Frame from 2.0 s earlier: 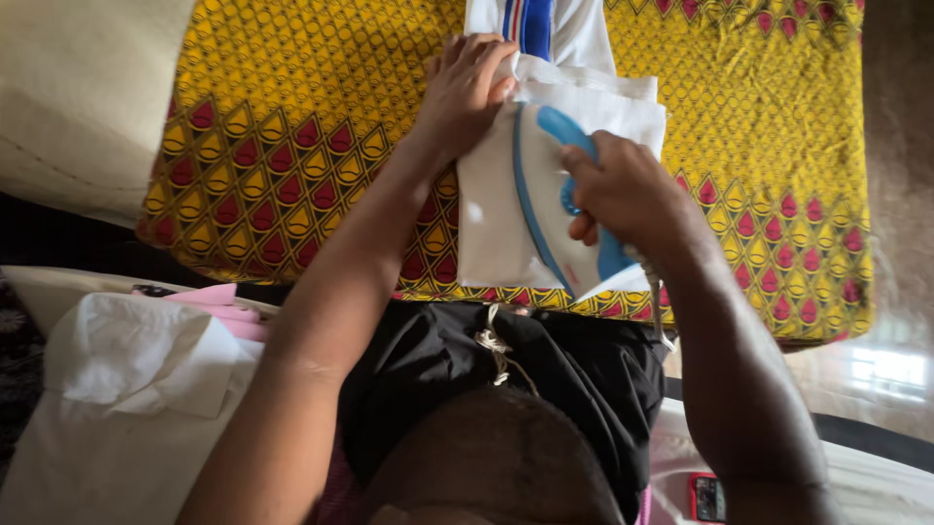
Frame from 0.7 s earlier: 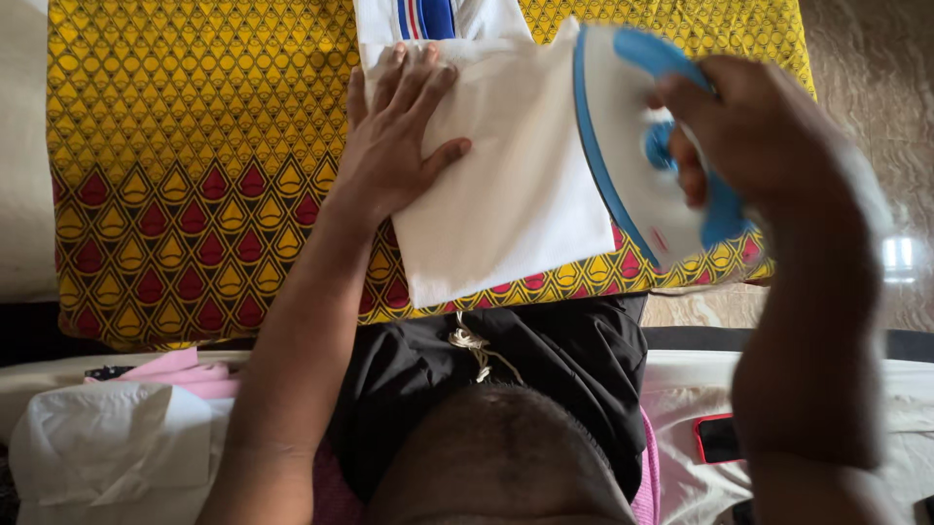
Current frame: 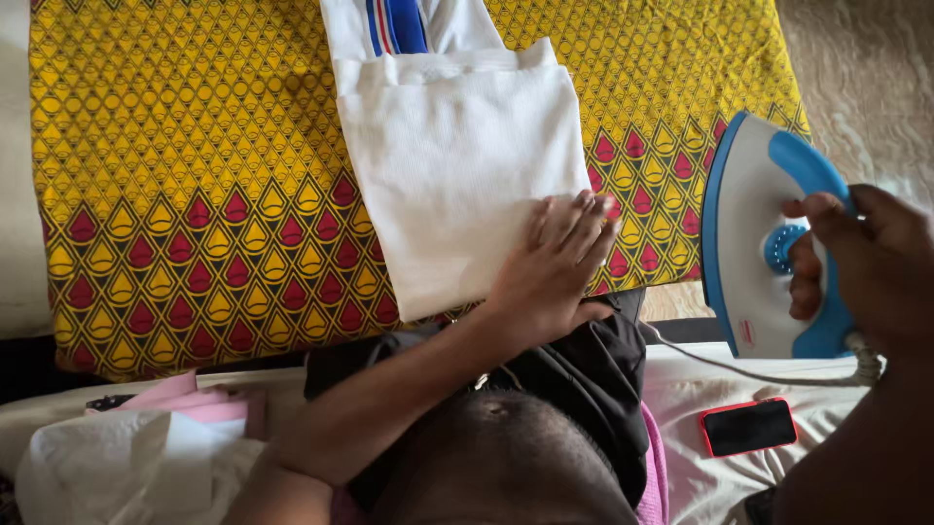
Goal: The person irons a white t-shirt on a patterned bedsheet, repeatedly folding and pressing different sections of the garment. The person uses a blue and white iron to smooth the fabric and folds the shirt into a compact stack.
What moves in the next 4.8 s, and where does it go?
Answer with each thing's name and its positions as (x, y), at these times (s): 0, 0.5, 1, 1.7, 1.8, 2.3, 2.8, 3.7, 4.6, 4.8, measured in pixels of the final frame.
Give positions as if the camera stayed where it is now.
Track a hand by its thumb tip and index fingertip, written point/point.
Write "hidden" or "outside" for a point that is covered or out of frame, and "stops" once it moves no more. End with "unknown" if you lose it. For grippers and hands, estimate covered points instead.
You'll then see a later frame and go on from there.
blue and white iron: (773, 245) (562, 99) (580, 102) (549, 133) (472, 154) (394, 203) (371, 261) (580, 213) (446, 120) (477, 106)
left hand: (611, 316)/(613, 212) (470, 206)/(442, 129) (468, 215)/(436, 132) (400, 290)/(359, 232) (397, 292)/(354, 233) (392, 293)/(344, 234) (307, 276)/(302, 228) (388, 224)/(361, 170) (389, 223)/(357, 165) (389, 220)/(360, 162)
right hand: (819, 203)/(796, 219) (576, 38)/(557, 61) (575, 42)/(583, 71) (564, 87)/(563, 38) (478, 116)/(453, 64) (364, 163)/(360, 103) (338, 228)/(333, 165) (583, 169)/(586, 104) (420, 69)/(409, 18) (450, 57)/(439, 1)

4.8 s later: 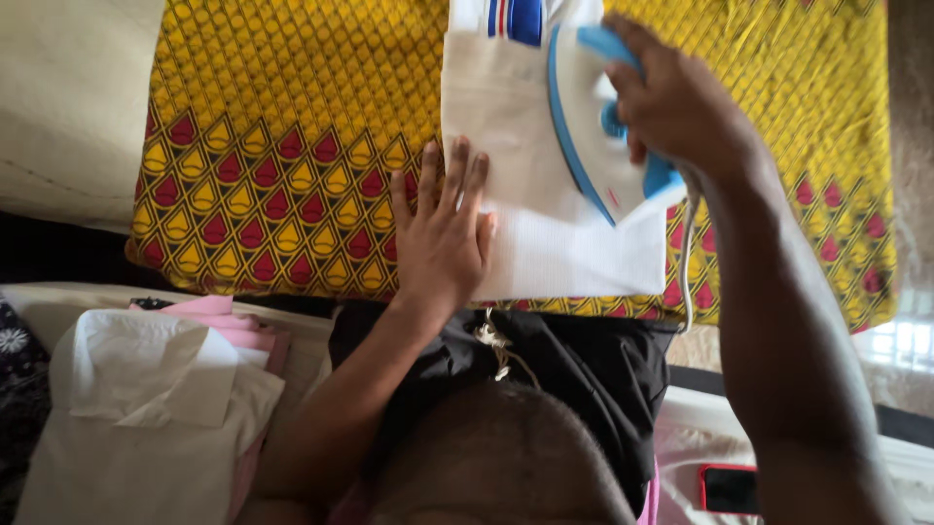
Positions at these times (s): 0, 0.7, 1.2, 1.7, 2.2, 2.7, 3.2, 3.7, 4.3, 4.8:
blue and white iron: (610, 124) outside outside outside (725, 22) (757, 6) outside outside outside outside
left hand: (493, 212)/(481, 152) (556, 18)/outside (561, 13)/outside (564, 20)/outside (564, 16)/outside outside outside outside outside outside
right hand: (604, 73)/(602, 21) outside outside outside outside outside outside outside outside outside

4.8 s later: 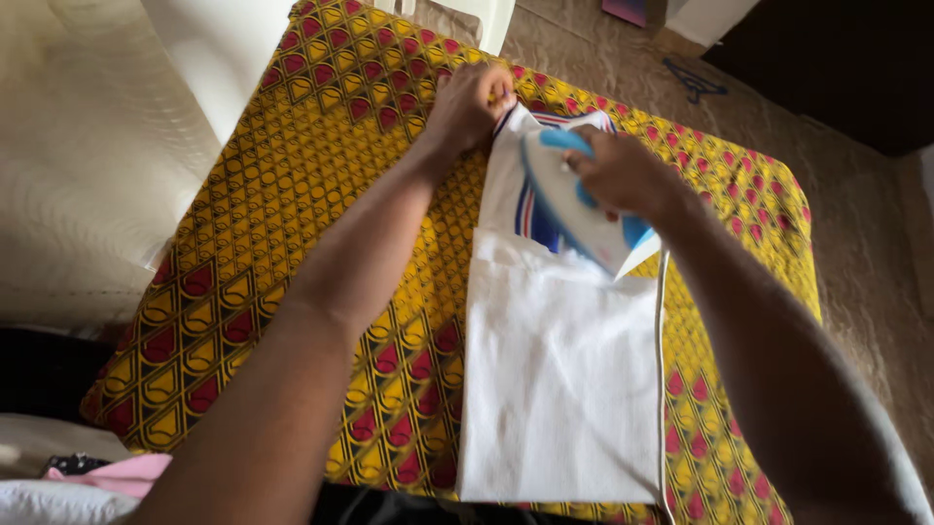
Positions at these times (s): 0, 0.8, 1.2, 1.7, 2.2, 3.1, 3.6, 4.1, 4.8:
blue and white iron: (584, 201) (687, 404) (681, 414) (702, 407) (725, 424) (873, 455) (757, 393) (556, 368) (582, 440)
left hand: (512, 92)/(506, 78) (514, 200)/(511, 169) (512, 219)/(497, 189) (516, 236)/(507, 195) (519, 240)/(511, 199) (516, 241)/(510, 200) (512, 232)/(508, 190) (486, 256)/(487, 223) (487, 253)/(496, 224)
right hand: (562, 155)/(563, 143) (661, 330)/(662, 305) (660, 351)/(659, 313) (698, 350)/(698, 339) (703, 362)/(705, 343) (837, 415)/(826, 380) (732, 336)/(728, 314) (540, 321)/(546, 269) (536, 405)/(543, 335)

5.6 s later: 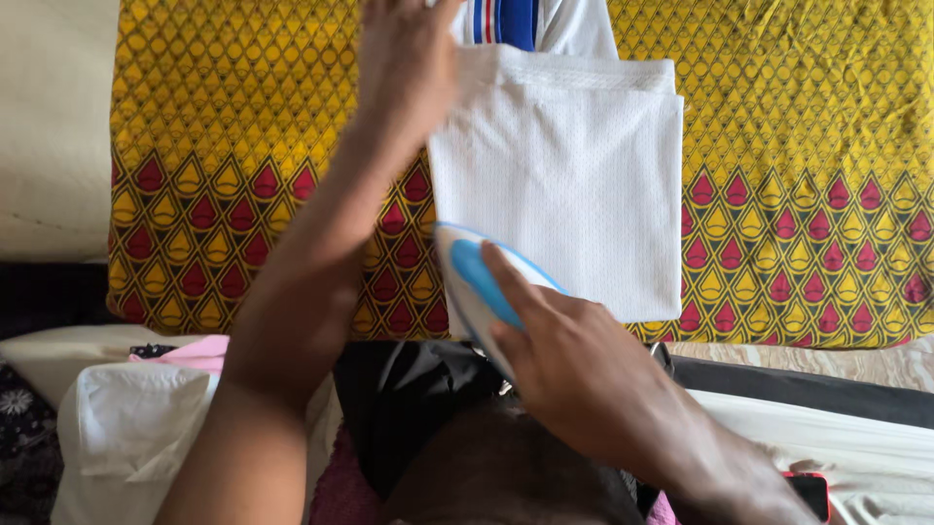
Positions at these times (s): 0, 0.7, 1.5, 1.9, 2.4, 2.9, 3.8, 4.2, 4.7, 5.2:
blue and white iron: (504, 306) (737, 283) outside (921, 92) (933, 82) stops
white t-shirt with striped trim: (558, 160) (558, 160) (558, 160) (558, 160) (558, 160) (514, 180) (511, 177) (495, 191) (509, 232) (535, 88)
left hand: (467, 41)/outside (560, 101)/(553, 37) (559, 96)/(553, 36) (488, 124)/(433, 56) (496, 252)/(438, 225) (433, 282)/(408, 292) outside (367, 290)/(348, 347) (406, 392)/(410, 411) outside/(427, 33)
right hand: (505, 334)/(501, 246) (679, 253)/(709, 193) outside (858, 130)/(892, 121) (695, 262)/(720, 264) (579, 323)/(600, 324) (614, 194)/(661, 138) (563, 364)/(554, 341) (606, 375)/(594, 353) (729, 26)/(696, 61)

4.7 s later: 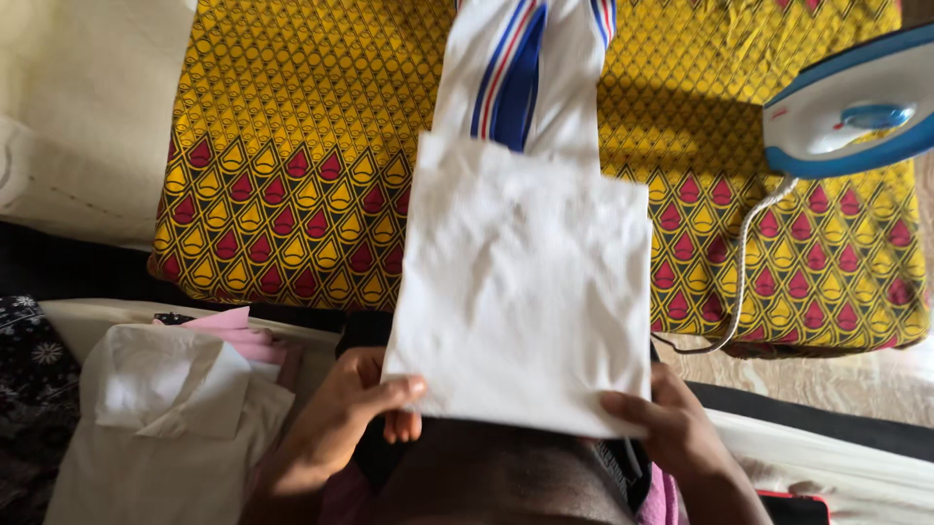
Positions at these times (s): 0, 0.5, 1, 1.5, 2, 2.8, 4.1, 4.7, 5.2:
blue and white iron: (861, 109) (861, 109) (861, 109) (861, 109) (914, 100) (662, 69) (573, 15) (652, 23) (705, 45)
white t-shirt with striped trim: (525, 248) (556, 121) (557, 84) (561, 96) stops
left hand: (416, 380)/(418, 402) (454, 29)/(463, 65) (496, 145)/(449, 92) (501, 186)/(478, 98) (562, 208)/(582, 135) (524, 188)/(513, 102) (510, 133)/(504, 133) (523, 63)/(515, 1) (491, 25)/outside
right hand: (613, 392)/(603, 373) (728, 68)/(699, 97) (577, 198)/(611, 120) (719, 194)/(790, 155) (933, 105)/outside (673, 16)/(696, 27) outside outside (729, 0)/outside

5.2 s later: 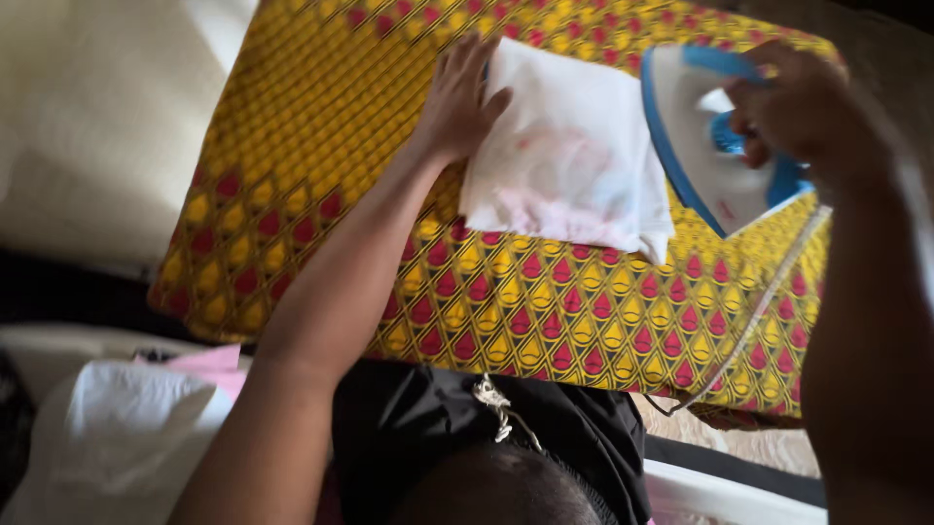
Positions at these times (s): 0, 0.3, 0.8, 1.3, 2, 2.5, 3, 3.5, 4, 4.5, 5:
blue and white iron: (721, 134) (564, 185) (615, 235) (741, 257) (757, 304) (819, 311) (773, 262) (835, 230) (864, 245) stops
white t-shirt with striped trim: (566, 149) (566, 149) (566, 149) (566, 149) (566, 149) (566, 149) (566, 149) (566, 149) (562, 172) (556, 168) (562, 164)
left hand: (510, 91)/(492, 34) (496, 105)/(476, 60) (497, 112)/(474, 67) (577, 202)/(578, 158) (628, 227)/(609, 178) (684, 281)/(676, 227) (653, 280)/(661, 258) (669, 254)/(703, 253) (648, 230)/(661, 238) (659, 246)/(666, 244) (659, 241)/(670, 248)
right hand: (734, 94)/(737, 83) (551, 135)/(547, 96) (614, 189)/(622, 150) (741, 213)/(740, 184) (767, 264)/(775, 219) (852, 282)/(864, 246) (805, 231)/(806, 216) (848, 247)/(904, 240) (735, 299)/(746, 263) (667, 252)/(669, 243) (683, 302)/(661, 268)

